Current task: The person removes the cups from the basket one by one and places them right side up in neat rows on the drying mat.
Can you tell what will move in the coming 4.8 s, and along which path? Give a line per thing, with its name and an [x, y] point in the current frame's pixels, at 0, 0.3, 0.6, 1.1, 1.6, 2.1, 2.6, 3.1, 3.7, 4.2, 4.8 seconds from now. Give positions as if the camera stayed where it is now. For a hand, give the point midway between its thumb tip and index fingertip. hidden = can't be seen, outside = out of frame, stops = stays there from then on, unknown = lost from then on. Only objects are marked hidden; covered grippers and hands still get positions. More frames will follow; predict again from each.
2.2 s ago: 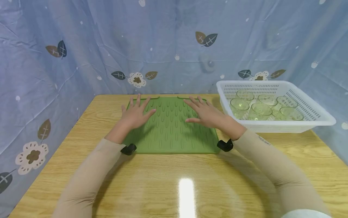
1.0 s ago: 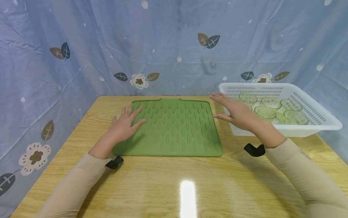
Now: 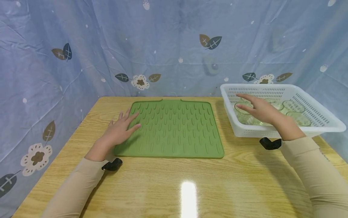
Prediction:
right hand: [238, 100] [239, 101] [238, 104] [237, 108] [239, 110] [241, 112] [240, 110] [240, 110] [243, 111] [244, 111] [241, 109]

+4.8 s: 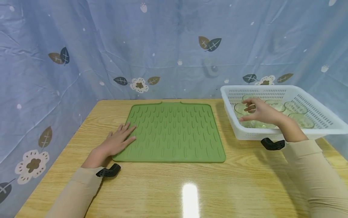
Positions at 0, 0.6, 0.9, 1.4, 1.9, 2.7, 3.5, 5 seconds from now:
clear green glass cup: [244, 113] [245, 111] [246, 110] [248, 107] [247, 105] [237, 103] [214, 104] [174, 107]
right hand: [242, 110] [243, 106] [244, 105] [247, 102] [245, 101] [235, 98] [211, 99] [171, 101]

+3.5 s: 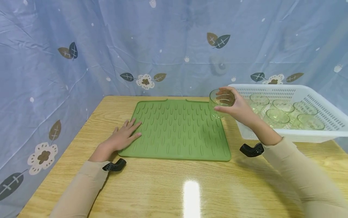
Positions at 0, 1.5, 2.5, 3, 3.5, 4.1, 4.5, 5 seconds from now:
clear green glass cup: [221, 103] [180, 104] [162, 106] [160, 108] stops
right hand: [218, 98] [177, 99] [159, 100] [157, 102] [158, 104] [158, 104] [162, 103] [171, 99]

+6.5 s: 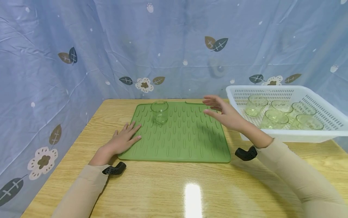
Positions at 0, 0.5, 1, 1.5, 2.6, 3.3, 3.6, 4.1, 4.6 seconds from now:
right hand: [205, 103] [226, 105] [248, 103] [272, 104] [282, 112] [279, 119] [276, 119] [274, 120] [273, 117]

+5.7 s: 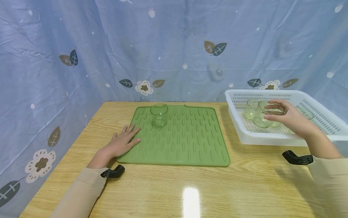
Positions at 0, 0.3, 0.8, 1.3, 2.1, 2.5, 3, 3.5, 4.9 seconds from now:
clear green glass cup: [268, 114] [269, 114] [267, 111] [263, 107] [241, 104] [227, 104] [209, 106] [196, 107] [184, 115]
right hand: [268, 109] [266, 108] [263, 105] [259, 101] [239, 97] [225, 98] [207, 100] [193, 103] [182, 110]

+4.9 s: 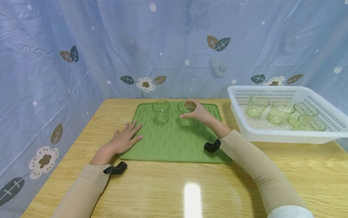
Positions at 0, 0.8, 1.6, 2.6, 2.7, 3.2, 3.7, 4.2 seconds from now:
right hand: [184, 107] [185, 109] [191, 108] [201, 107] [202, 108] [211, 121] [229, 121] [253, 110]

